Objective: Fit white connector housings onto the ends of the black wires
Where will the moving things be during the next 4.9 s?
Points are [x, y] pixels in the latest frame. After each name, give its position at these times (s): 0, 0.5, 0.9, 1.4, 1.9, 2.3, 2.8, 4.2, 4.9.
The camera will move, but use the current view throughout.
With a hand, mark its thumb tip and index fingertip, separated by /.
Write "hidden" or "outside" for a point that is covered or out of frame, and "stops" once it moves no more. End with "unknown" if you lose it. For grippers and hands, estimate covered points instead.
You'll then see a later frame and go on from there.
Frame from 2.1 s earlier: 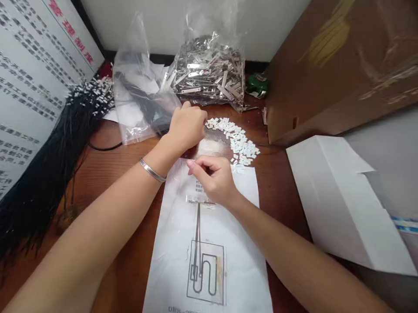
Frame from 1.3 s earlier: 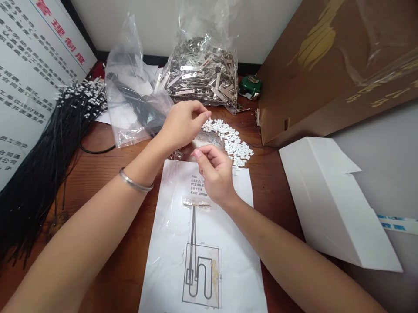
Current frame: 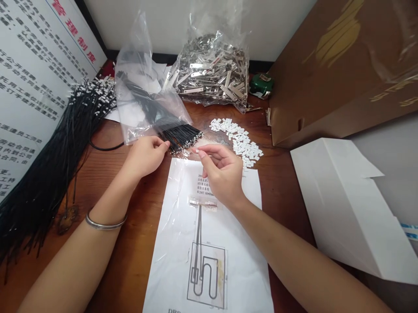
thin black wire with metal terminal: hidden [163, 145] [165, 142] [170, 146] [194, 160] [206, 172] hidden [167, 232] [163, 230]
small white connector housing: [197, 151] [194, 154] hidden hidden hidden hidden hidden [187, 152] [188, 151]
left hand: [170, 142]/[165, 154] [169, 148]/[163, 161] [169, 147]/[170, 155] [173, 146]/[170, 157] [212, 179]/[202, 198] [223, 199]/[219, 208] [208, 191]/[218, 195] [191, 152]/[185, 156] [191, 150]/[188, 154]
right hand: [199, 152]/[197, 152] [196, 154]/[195, 154] [190, 161]/[184, 164] [185, 160]/[178, 161] [184, 161]/[179, 156] [187, 159]/[181, 160] [192, 165]/[180, 162] [190, 154]/[193, 150] [191, 154]/[194, 151]

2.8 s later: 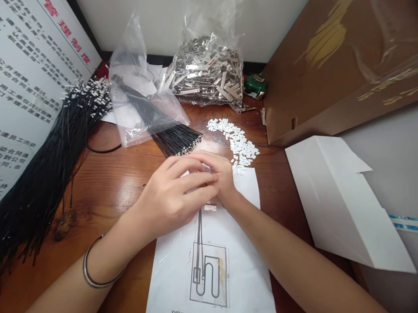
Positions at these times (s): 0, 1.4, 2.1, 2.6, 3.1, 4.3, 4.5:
thin black wire with metal terminal: hidden [168, 234] [165, 231] [153, 231] [152, 236] [152, 239] [152, 240]
left hand: [208, 191]/[219, 195] [190, 153]/[184, 156] [190, 151]/[187, 154] [190, 154]/[187, 154] [191, 158]/[191, 159] [188, 159]/[185, 164] [188, 159]/[184, 164]
right hand: [191, 166]/[179, 163] [188, 155]/[192, 151] [190, 154]/[193, 151] [195, 152]/[190, 146] [192, 153]/[190, 152] [188, 157]/[187, 157] [188, 157]/[187, 158]

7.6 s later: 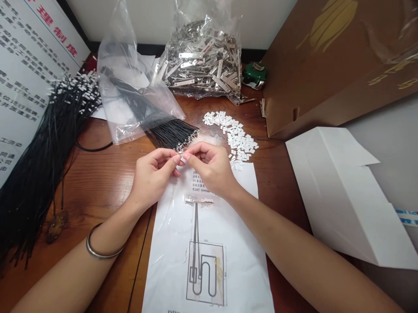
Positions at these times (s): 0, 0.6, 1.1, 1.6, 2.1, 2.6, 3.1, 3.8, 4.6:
small white connector housing: [184, 159] [180, 156] [181, 156] [182, 159] [181, 157] [179, 152] [179, 155] [198, 135] hidden
left hand: [184, 157]/[180, 161] [180, 153]/[177, 158] [181, 156]/[177, 158] [181, 158]/[178, 161] [182, 157]/[177, 161] [180, 153]/[177, 157] [180, 154]/[180, 156] [182, 166]/[182, 165] [118, 104]/[113, 85]
right hand: [182, 156]/[184, 160] [183, 156]/[179, 156] [183, 155]/[183, 158] [182, 155]/[184, 159] [179, 155]/[182, 160] [180, 156]/[179, 155] [183, 154]/[176, 155] [200, 140]/[196, 139] [191, 143]/[190, 149]

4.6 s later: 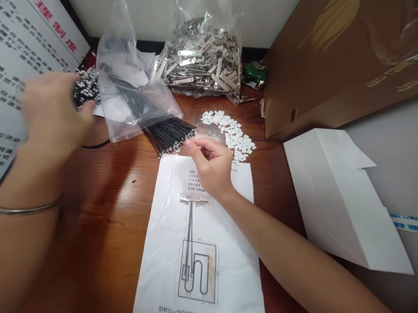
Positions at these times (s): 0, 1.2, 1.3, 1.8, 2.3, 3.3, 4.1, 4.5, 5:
thin black wire with metal terminal: hidden hidden hidden hidden hidden [155, 143] [136, 157] [159, 198] [173, 223]
small white connector housing: hidden [205, 127] [201, 131] [194, 135] [190, 137] hidden hidden hidden [178, 147]
left hand: [116, 101]/[111, 82] [200, 126]/[201, 129] [198, 132]/[200, 135] [153, 148]/[153, 151] [160, 152]/[159, 155] [153, 144]/[155, 146] [141, 151]/[142, 147] unknown
right hand: [187, 142]/[186, 148] [205, 131]/[202, 127] [203, 132]/[197, 129] [196, 135]/[193, 136] [188, 141]/[189, 138] [184, 149]/[180, 152] [180, 154]/[173, 155] [181, 151]/[175, 153] [181, 148]/[179, 146]

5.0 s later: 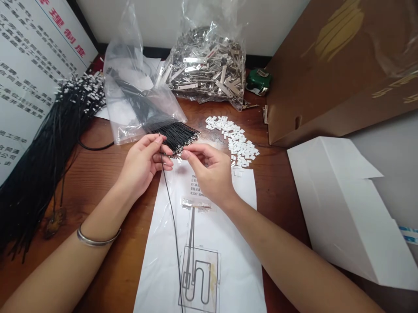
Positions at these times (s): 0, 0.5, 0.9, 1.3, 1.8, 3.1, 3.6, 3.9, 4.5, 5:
thin black wire with metal terminal: [175, 228] [145, 209] [133, 226] [131, 229] [130, 231] [130, 233] [130, 235] stops
left hand: [164, 138]/[165, 141] [173, 152]/[169, 156] [184, 157]/[181, 161] [184, 159]/[178, 160] [181, 160]/[176, 161] [181, 161]/[177, 162] [182, 160]/[177, 162] [181, 159]/[176, 161] [181, 160]/[179, 159] [181, 160]/[181, 160]
right hand: [184, 152]/[182, 150] [182, 153]/[184, 149] [184, 153]/[181, 151] [184, 155]/[181, 153] [182, 157]/[180, 156] stops

